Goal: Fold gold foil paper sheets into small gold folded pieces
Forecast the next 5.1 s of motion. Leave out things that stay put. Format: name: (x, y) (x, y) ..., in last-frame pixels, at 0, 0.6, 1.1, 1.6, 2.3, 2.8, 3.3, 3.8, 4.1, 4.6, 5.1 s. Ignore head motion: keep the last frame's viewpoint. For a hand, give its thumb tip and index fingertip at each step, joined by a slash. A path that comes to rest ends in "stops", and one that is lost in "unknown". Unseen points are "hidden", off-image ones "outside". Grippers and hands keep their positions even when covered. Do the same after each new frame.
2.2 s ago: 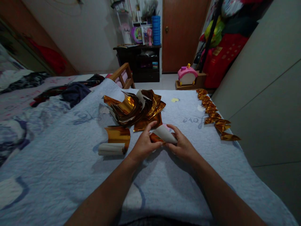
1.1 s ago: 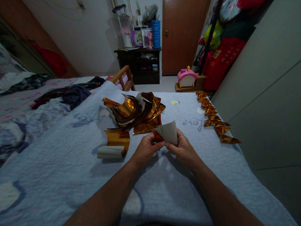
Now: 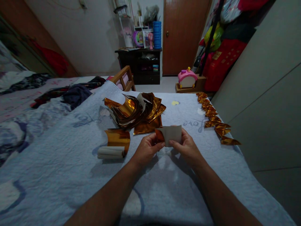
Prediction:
gold foil sheet with white backing: (169, 135) (171, 138) (171, 139) (173, 139) (173, 155) (169, 151) (167, 153) stops
left hand: (169, 144)/(167, 139) (170, 146)/(170, 139) (172, 150)/(171, 145) (172, 148)/(170, 142) (171, 157)/(171, 150) (165, 144)/(165, 137) (162, 148)/(166, 144) (163, 147)/(166, 142) (164, 146)/(166, 144) stops
right hand: (168, 141)/(170, 129) (169, 141)/(171, 131) (166, 141)/(168, 142) (168, 139)/(170, 139) (170, 139)/(170, 145) (171, 139)/(170, 140) (172, 142)/(169, 142) (172, 140)/(169, 140) (172, 141)/(169, 143) (170, 142)/(167, 145) (169, 143)/(167, 146)

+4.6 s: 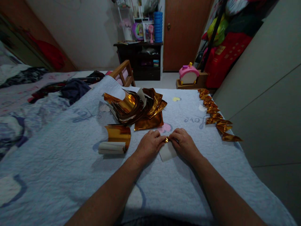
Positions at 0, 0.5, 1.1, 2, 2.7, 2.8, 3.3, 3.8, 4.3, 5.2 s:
right hand: (171, 138)/(168, 141) (170, 139)/(168, 142) (170, 140)/(167, 143) (171, 140)/(168, 141) (173, 139)/(166, 142) (172, 139)/(167, 142) (172, 140)/(169, 141) (175, 138)/(170, 133) (174, 140)/(171, 140) (174, 141)/(170, 144)

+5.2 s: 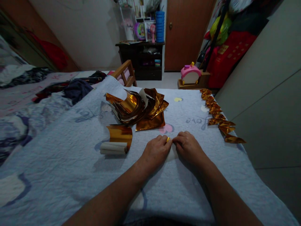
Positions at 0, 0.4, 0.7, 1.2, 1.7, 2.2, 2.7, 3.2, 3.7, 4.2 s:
right hand: (176, 142)/(171, 144) (179, 146)/(172, 147) (181, 147)/(173, 148) (182, 144)/(177, 148) (178, 141)/(174, 143) (177, 141)/(172, 144) (176, 142)/(172, 144) (180, 160)/(170, 151) (173, 144)/(170, 145) (175, 142)/(172, 144)

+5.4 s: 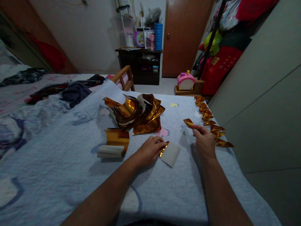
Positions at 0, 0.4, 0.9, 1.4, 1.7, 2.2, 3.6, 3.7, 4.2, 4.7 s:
small folded gold foil piece: (190, 124) (186, 122) (201, 126) (203, 129) stops
right hand: (193, 129)/(191, 125) (190, 129)/(190, 127) (198, 131)/(196, 125) (195, 132)/(198, 126) (198, 131)/(202, 125) (173, 143)/(166, 139) (175, 163)/(166, 155) (176, 164)/(166, 155) (178, 164)/(166, 158) (170, 160)/(159, 155)

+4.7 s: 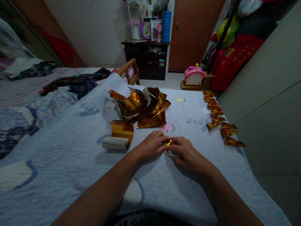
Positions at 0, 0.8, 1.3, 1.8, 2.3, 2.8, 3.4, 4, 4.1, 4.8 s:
left hand: (169, 147)/(172, 142) (166, 149)/(173, 141) (167, 150)/(173, 141) (169, 150)/(172, 141) (170, 150)/(171, 141) (169, 150)/(172, 140) (168, 150)/(171, 141) (167, 144)/(171, 131) (168, 140)/(170, 132) (171, 137)/(170, 139)
right hand: (174, 156)/(163, 150) (174, 151)/(171, 153) (172, 146)/(171, 148) (173, 146)/(171, 144) (174, 146)/(172, 143) (179, 139)/(177, 141) (177, 141)/(175, 139) (177, 140)/(176, 144) (178, 139)/(176, 144) (177, 140)/(172, 137)

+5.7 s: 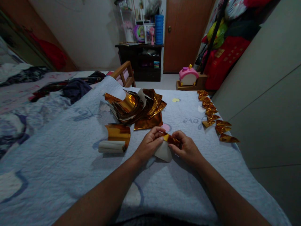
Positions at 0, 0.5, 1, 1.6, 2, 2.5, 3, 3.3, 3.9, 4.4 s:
left hand: (167, 139)/(165, 132) (168, 142)/(166, 136) (169, 141)/(169, 138) (169, 141)/(168, 137) (167, 141)/(169, 136) (166, 142)/(168, 137) (166, 142)/(168, 138) (166, 142)/(167, 139) (168, 139)/(166, 140) (165, 139)/(161, 132)
right hand: (171, 146)/(171, 141) (171, 145)/(171, 141) (171, 145)/(171, 142) (172, 145)/(172, 142) (173, 144)/(172, 143) (170, 145)/(172, 143) (174, 142)/(173, 143) (176, 137)/(176, 140) (175, 134)/(176, 131) (179, 131)/(181, 129)

